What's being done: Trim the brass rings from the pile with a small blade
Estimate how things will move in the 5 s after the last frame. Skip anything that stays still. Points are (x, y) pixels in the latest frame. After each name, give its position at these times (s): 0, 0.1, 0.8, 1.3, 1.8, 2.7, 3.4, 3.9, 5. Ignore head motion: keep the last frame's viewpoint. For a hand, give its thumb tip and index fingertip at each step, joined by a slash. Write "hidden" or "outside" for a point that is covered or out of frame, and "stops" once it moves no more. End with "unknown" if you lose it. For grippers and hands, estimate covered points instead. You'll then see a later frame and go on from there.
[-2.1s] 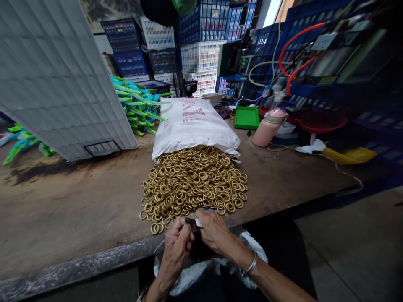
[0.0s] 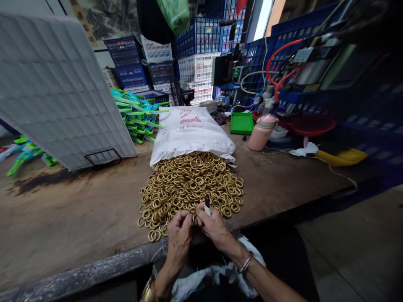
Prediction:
small blade with white-wrapped handle: (207, 208) (207, 209) (202, 206) (198, 208) (198, 213) (192, 212) (194, 215) (193, 207) (194, 215)
brass ring: (193, 217) (191, 217) (191, 212) (188, 212) (188, 215) (181, 215) (183, 218) (182, 216) (183, 220)
left hand: (193, 213)/(194, 219) (191, 214)/(192, 220) (190, 211)/(191, 217) (189, 211)/(188, 217) (186, 212)/(186, 216) (177, 219)/(179, 222) (177, 215)/(179, 216) (182, 216)/(181, 218) (180, 222)/(180, 228)
right hand: (197, 208)/(199, 215) (198, 206)/(198, 210) (194, 206)/(196, 214) (189, 207)/(192, 216) (196, 214)/(194, 218) (183, 211)/(186, 224) (184, 213)/(187, 220) (184, 206)/(187, 220) (186, 215)/(184, 221)

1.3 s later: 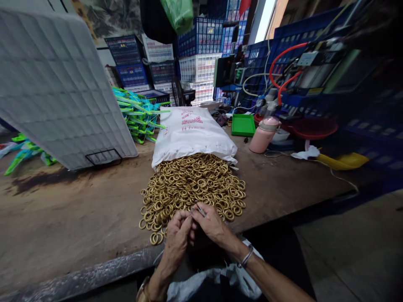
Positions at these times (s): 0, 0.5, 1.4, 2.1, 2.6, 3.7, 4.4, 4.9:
small blade with white-wrapped handle: (201, 211) (201, 216) (195, 215) (197, 218) (196, 210) (197, 219) (192, 222) (169, 242)
brass ring: (191, 215) (191, 218) (184, 218) (186, 221) (185, 219) (186, 223) (180, 250) (165, 287)
left hand: (192, 214)/(191, 220) (189, 215)/(189, 219) (181, 223)/(182, 225) (181, 218)/(182, 219) (185, 219)/(184, 221) (184, 225)/(183, 231) (179, 252)/(186, 261) (167, 270)/(169, 272)
right hand: (192, 210)/(195, 219) (199, 216)/(197, 221) (187, 214)/(189, 227) (188, 216)/(190, 223) (187, 209)/(190, 223) (189, 217)/(187, 224) (199, 228)/(191, 224) (175, 241)/(169, 236)

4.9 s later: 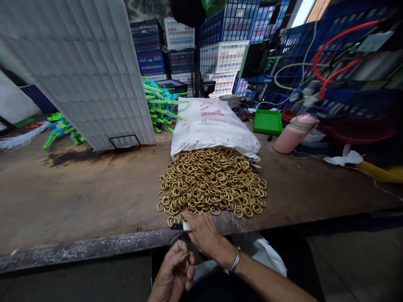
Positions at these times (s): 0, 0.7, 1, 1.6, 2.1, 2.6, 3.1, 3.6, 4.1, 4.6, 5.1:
small blade with white-wrapped handle: (185, 226) (204, 215) (212, 221) (219, 220) (211, 228) (212, 221) (189, 228) (189, 226) (212, 222) (221, 220) (220, 224)
brass ring: hidden (195, 213) (201, 220) (208, 224) (208, 229) (213, 239) (190, 256) hidden hidden hidden hidden
brass ring: hidden (187, 218) (187, 218) (187, 218) (187, 218) (187, 218) (187, 218) (193, 223) (199, 229) (208, 226) (207, 229)
left hand: (186, 251)/(187, 253) (186, 224)/(185, 227) (200, 220)/(199, 223) (209, 225)/(209, 236) (211, 225)/(209, 234) (214, 241)/(214, 251) (189, 246)/(193, 248) (188, 240)/(188, 250) (201, 229)/(199, 232) (208, 227)/(208, 233) (208, 229)/(206, 239)
right hand: (191, 227)/(185, 221) (198, 216)/(199, 222) (203, 222)/(205, 229) (210, 215)/(212, 226) (221, 236)/(210, 230) (221, 229)/(212, 223) (198, 231)/(188, 220) (199, 230)/(192, 223) (204, 225)/(206, 229) (212, 221)/(214, 229) (211, 222)/(214, 231)

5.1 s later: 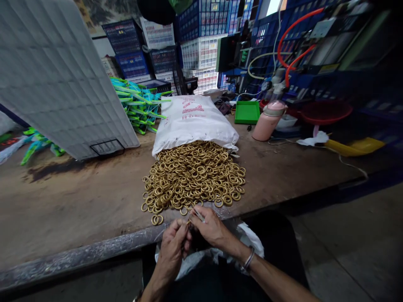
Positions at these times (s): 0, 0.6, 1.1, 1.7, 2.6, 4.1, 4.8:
small blade with white-wrapped handle: (199, 216) (190, 226) (190, 226) (188, 227) (184, 219) (196, 215) (193, 223)
brass ring: (188, 222) (182, 227) (181, 228) (180, 229) (172, 244) hidden hidden
brass ring: (184, 211) (184, 211) (184, 211) (184, 211) (184, 211) (186, 222) (183, 225)
left hand: (187, 222)/(187, 232) (183, 221)/(183, 226) (181, 225)/(181, 230) (179, 227)/(180, 233) (169, 233)/(175, 242) (185, 223)/(187, 233) (184, 223)/(183, 231)
right hand: (191, 215)/(194, 223) (198, 228)/(190, 225) (198, 229)/(191, 225) (197, 230)/(189, 225) (190, 221)/(185, 214) (188, 214)/(189, 221) (201, 230)/(192, 222)

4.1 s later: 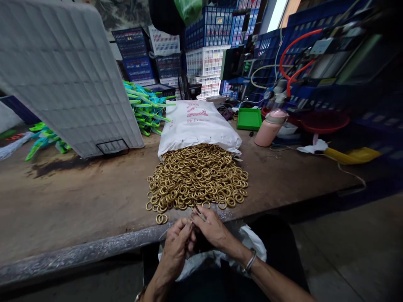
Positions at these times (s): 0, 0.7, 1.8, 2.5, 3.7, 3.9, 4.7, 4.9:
small blade with white-wrapped handle: (201, 215) (197, 223) (198, 206) (196, 208) (210, 208) (209, 207) (200, 219) (200, 218)
brass ring: (191, 221) (188, 223) (182, 235) hidden hidden hidden hidden hidden
brass ring: hidden hidden (192, 208) (192, 212) (199, 211) (199, 211) (194, 216) (194, 217)
left hand: (191, 221)/(192, 232) (191, 222)/(188, 230) (184, 227)/(183, 228) (183, 217)/(183, 223) (201, 210)/(202, 222) (200, 211)/(202, 221) (195, 213)/(194, 219) (195, 213)/(194, 220)
right hand: (193, 213)/(194, 221) (206, 230)/(196, 222) (204, 208)/(202, 206) (201, 211)/(197, 209) (200, 207)/(204, 218) (201, 207)/(203, 220) (209, 224)/(199, 219) (210, 224)/(200, 219)

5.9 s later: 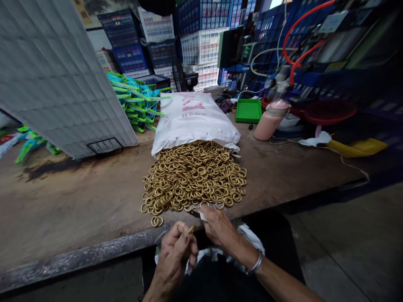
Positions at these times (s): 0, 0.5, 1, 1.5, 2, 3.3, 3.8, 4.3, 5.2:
small blade with white-wrapped handle: (201, 216) (195, 215) (205, 213) (199, 210) (197, 216) (186, 223) (152, 234) (171, 218) (201, 217)
brass ring: (191, 229) (182, 233) hidden hidden hidden hidden hidden hidden hidden
brass ring: hidden hidden (194, 218) (190, 224) (187, 223) (190, 251) hidden hidden hidden
brass ring: (159, 221) (159, 221) (159, 221) (159, 221) (159, 221) (159, 221) hidden hidden (189, 224)
left hand: (188, 229)/(188, 239) (181, 231)/(182, 225) (180, 221)/(180, 227) (187, 225)/(191, 225) (187, 223)/(187, 234) (187, 252)/(188, 264) (180, 227)/(187, 234) (189, 235)/(195, 243) (192, 227)/(192, 234)
right hand: (208, 219)/(201, 218) (200, 219)/(196, 211) (197, 216)/(198, 218) (190, 217)/(192, 222) (189, 218)/(191, 226) (195, 229)/(187, 224) (161, 232)/(155, 225) (176, 221)/(170, 219) (194, 219)/(199, 226)

